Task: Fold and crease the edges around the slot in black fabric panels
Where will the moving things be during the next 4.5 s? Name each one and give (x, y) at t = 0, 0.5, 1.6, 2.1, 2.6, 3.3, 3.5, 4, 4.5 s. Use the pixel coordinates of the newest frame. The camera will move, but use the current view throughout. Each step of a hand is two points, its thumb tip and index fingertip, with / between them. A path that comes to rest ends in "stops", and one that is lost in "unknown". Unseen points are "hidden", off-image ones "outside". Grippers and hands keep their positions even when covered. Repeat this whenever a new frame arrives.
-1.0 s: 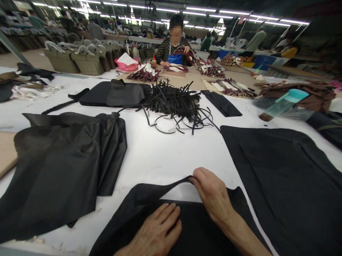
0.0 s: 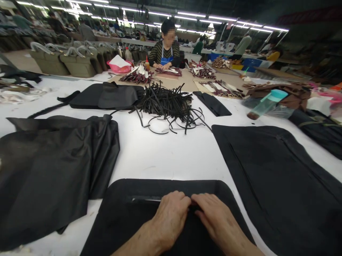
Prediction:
black slotted fabric panel: (168, 228) (169, 229) (169, 228) (169, 229) (172, 228) (176, 227) (175, 227) (173, 232) (169, 229)
left hand: (185, 209)/(191, 210) (136, 203)/(145, 205) (156, 212)/(163, 208) (162, 216)/(170, 207) (167, 223)/(173, 207) (167, 225)/(172, 209) (167, 225)/(172, 208) (169, 224)/(173, 206) (148, 220)/(153, 208)
right hand: (204, 206)/(192, 199) (205, 208)/(198, 213) (180, 210)/(173, 207) (178, 213)/(172, 207) (206, 218)/(196, 209) (223, 220)/(210, 206) (223, 220)/(210, 205) (195, 219)/(184, 208) (184, 221)/(174, 209)

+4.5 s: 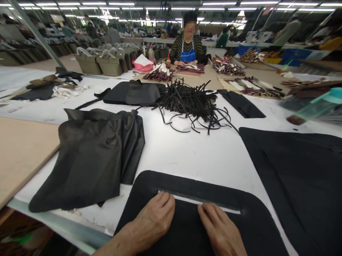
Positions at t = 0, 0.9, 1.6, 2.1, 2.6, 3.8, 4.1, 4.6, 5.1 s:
black slotted fabric panel: (192, 226) (193, 227) (196, 232) (202, 233) (199, 230) (192, 223) stops
left hand: (171, 213)/(176, 203) (147, 200)/(160, 196) (171, 214)/(184, 202) (173, 215)/(192, 205) (148, 208)/(163, 202) (162, 192)/(165, 195) (162, 193)/(167, 190) (163, 191)/(167, 190) (160, 189)/(167, 189)
right hand: (209, 222)/(197, 208) (203, 222)/(191, 205) (209, 221)/(199, 206) (244, 232)/(227, 214) (255, 231)/(239, 215) (182, 195)/(178, 198) (181, 191)/(180, 197) (181, 195)/(176, 194) (199, 197)/(193, 197)

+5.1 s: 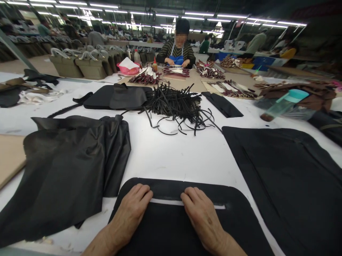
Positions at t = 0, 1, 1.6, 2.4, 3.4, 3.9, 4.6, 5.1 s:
black slotted fabric panel: (179, 228) (178, 225) (179, 227) (179, 229) (184, 226) (189, 225) (192, 225) (190, 227)
left hand: (146, 198)/(154, 196) (147, 189)/(150, 194) (153, 203)/(170, 194) (138, 202)/(151, 196) (168, 210)/(182, 198) (174, 210)/(184, 199) (182, 209)/(199, 196) (189, 204)/(212, 197)
right hand: (187, 200)/(181, 201) (195, 195)/(191, 201) (194, 193)/(192, 198) (195, 193)/(194, 199) (202, 201)/(195, 198) (215, 198)/(214, 205) (216, 195)/(213, 200) (222, 197)/(222, 201)

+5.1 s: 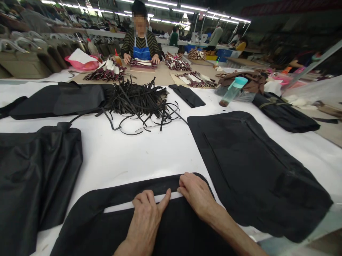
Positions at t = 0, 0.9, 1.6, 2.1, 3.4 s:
black slotted fabric panel: (150, 228) (151, 225) (150, 225) (151, 228) (138, 230)
left hand: (151, 203)/(173, 189) (151, 202)/(177, 192) (153, 205)/(175, 192) (131, 214)/(149, 197) (102, 250)/(113, 225)
right hand: (182, 186)/(182, 190) (186, 188)/(188, 190) (184, 188)/(187, 187) (189, 187)/(193, 190) (109, 203)/(114, 201)

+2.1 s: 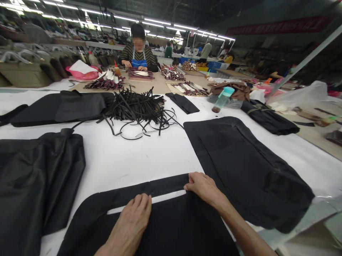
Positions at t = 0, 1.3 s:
black slotted fabric panel: (154, 226) (142, 227)
left hand: (134, 214)/(151, 198) (108, 248)/(118, 224)
right hand: (188, 187)/(192, 188) (113, 205)/(117, 203)

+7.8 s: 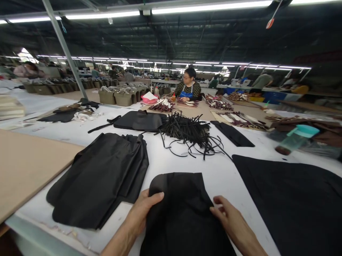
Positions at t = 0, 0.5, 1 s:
black fabric panel with glued strip: (182, 217) (182, 226) (180, 223)
left hand: (165, 194)/(166, 194) (177, 197)/(180, 204) (168, 198)/(164, 211)
right hand: (209, 208)/(207, 204) (178, 212)/(176, 197) (197, 199)/(198, 210)

